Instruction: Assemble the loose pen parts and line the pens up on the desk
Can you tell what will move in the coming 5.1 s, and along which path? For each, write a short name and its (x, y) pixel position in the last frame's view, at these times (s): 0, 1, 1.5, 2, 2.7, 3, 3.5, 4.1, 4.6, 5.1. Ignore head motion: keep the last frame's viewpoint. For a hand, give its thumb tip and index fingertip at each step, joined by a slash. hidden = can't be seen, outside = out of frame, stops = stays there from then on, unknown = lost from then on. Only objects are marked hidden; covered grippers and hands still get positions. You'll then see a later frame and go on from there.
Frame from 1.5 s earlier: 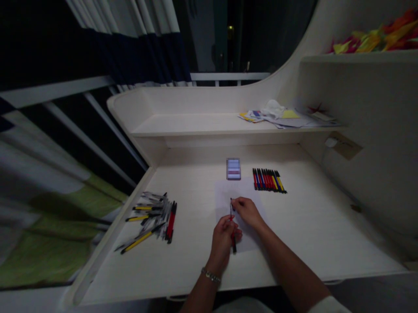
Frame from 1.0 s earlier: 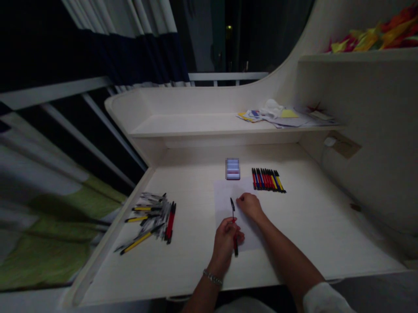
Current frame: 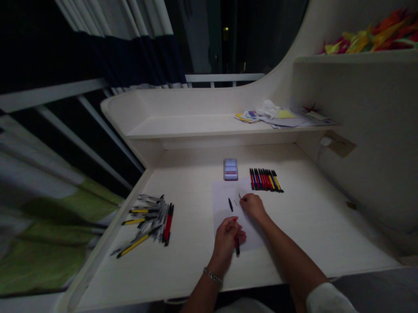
red pen barrel: (236, 239) (241, 233) (240, 231) (245, 220) (251, 204) (252, 204) (251, 204) (243, 217) (234, 225) (237, 224)
left hand: (239, 222)/(237, 219) (244, 217)/(240, 214) (241, 216)/(239, 215) (244, 212)/(241, 207) (238, 222)/(240, 220) (237, 223)/(239, 221) (238, 223)/(239, 223) (240, 218)/(241, 214) (235, 216)/(236, 217) (241, 219)/(241, 217)
right hand: (243, 201)/(241, 202) (242, 210)/(241, 210) (242, 200)/(244, 202) (244, 222)/(245, 222) (251, 205)/(253, 207) (255, 203)/(256, 207) (253, 202)/(255, 204) (242, 213)/(241, 219) (248, 202)/(245, 203) (244, 202)/(241, 201)

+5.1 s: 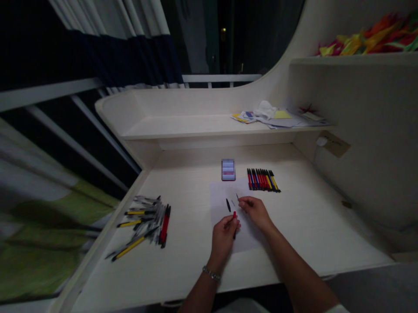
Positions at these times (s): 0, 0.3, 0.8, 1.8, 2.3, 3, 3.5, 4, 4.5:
thin ink refill: (239, 202) (239, 202) (240, 202) (242, 194) (236, 208) (231, 209) (235, 209) stops
right hand: (241, 203)/(238, 202) (237, 210)/(235, 210) (241, 205)/(239, 206) (241, 196)/(241, 197) (236, 214)/(236, 216) (237, 202)/(235, 203) (237, 196)/(237, 195) stops

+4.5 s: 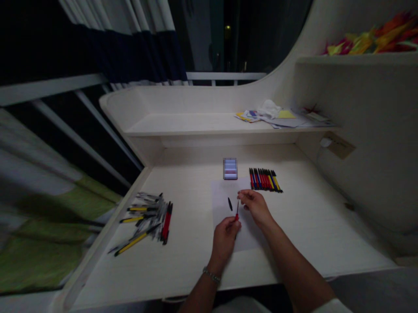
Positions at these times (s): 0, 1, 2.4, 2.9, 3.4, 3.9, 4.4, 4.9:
red pen barrel: (234, 223) (231, 227) (240, 233) (237, 228) (237, 233) (238, 234) (240, 234) (236, 216)
black pen grip tip: (230, 203) (232, 201) (241, 209) (242, 207) (237, 212) (237, 209) (237, 212) (219, 207)
left hand: (240, 223)/(240, 220) (235, 221)/(235, 220) (243, 223)/(246, 224) (244, 221)/(241, 221) (242, 220)/(242, 222) (243, 221)/(241, 222) (244, 223)/(242, 223) (234, 212)/(232, 212)
right hand: (239, 195)/(239, 195) (233, 200)/(233, 201) (240, 200)/(239, 200) (238, 201)/(241, 204) (235, 202)/(233, 206) (234, 204)/(234, 208) (235, 205)/(232, 208) (241, 211)/(237, 210)

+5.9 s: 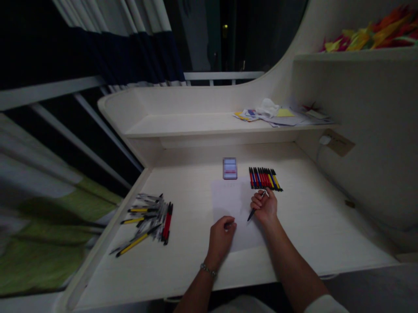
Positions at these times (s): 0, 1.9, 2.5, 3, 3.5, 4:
red pen barrel: (261, 200) (241, 187) (240, 189) (255, 188) (257, 196) (243, 203)
black pen grip tip: (251, 215) (228, 190) (228, 191) (242, 198) (245, 209) (227, 202)
left hand: (235, 225)/(236, 221) (227, 210)/(229, 206) (227, 210)/(229, 206) (227, 210)/(229, 206) (228, 212)/(230, 207) (233, 205)/(233, 206)
right hand: (266, 188)/(262, 194) (229, 187)/(230, 191) (230, 189)/(230, 192) (247, 183)/(248, 183) (265, 186)/(258, 194) (255, 202)/(254, 201)

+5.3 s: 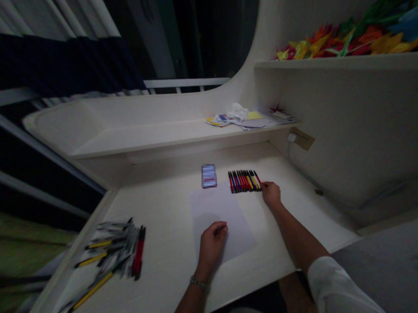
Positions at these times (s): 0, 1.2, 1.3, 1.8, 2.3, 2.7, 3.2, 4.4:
red pen barrel: (140, 255) (141, 244) (141, 244) (167, 241) (215, 222) (217, 222) (217, 222) (216, 237)
black pen grip tip: (144, 233) (141, 235) (142, 236) (168, 221) (212, 207) (215, 206) (215, 206) (214, 215)
left hand: (228, 228)/(228, 225) (143, 248)/(146, 247) (142, 249)/(144, 251) (169, 231)/(167, 238) (215, 216)/(213, 218) (214, 216)/(214, 223) (210, 223)/(213, 228) (220, 222)/(223, 231)
right hand: (262, 184)/(261, 184) (226, 220)/(224, 216) (226, 221)/(224, 216) (226, 219)/(224, 215) (226, 219)/(223, 214) (226, 218)/(223, 213) (221, 209)/(223, 211) (213, 204)/(211, 211)

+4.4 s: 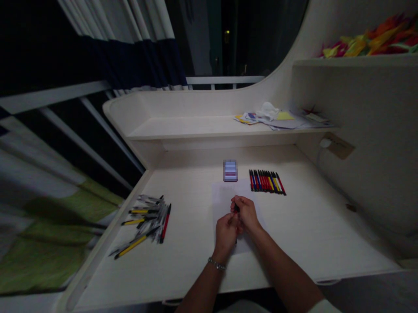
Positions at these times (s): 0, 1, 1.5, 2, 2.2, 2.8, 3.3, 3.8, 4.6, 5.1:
red pen barrel: (236, 226) (237, 228) (237, 229) (237, 230) (236, 230) (234, 236) (226, 240) (232, 238) (230, 243) (235, 241)
black pen grip tip: (235, 206) (235, 208) (235, 205) (235, 206) (235, 205) (237, 193) (226, 204) stops
thin ink refill: hidden hidden hidden hidden hidden (236, 210) (225, 215) (231, 213) (229, 217) (235, 201)
left hand: (240, 214)/(241, 223) (241, 215)/(242, 218) (240, 215)/(241, 216) (241, 216)/(240, 214) (241, 216)/(239, 214) (239, 223)/(237, 220) (229, 223)/(228, 220) (235, 222)/(234, 219) (233, 226)/(232, 224) (239, 225)/(238, 222)
right hand: (235, 196)/(232, 203) (234, 200)/(235, 203) (236, 199)/(233, 202) (234, 201)/(235, 203) (234, 202)/(234, 203) (236, 190)/(236, 192) (225, 204)/(226, 204) (230, 202)/(230, 206) (232, 202)/(232, 205) (235, 202)/(234, 206)

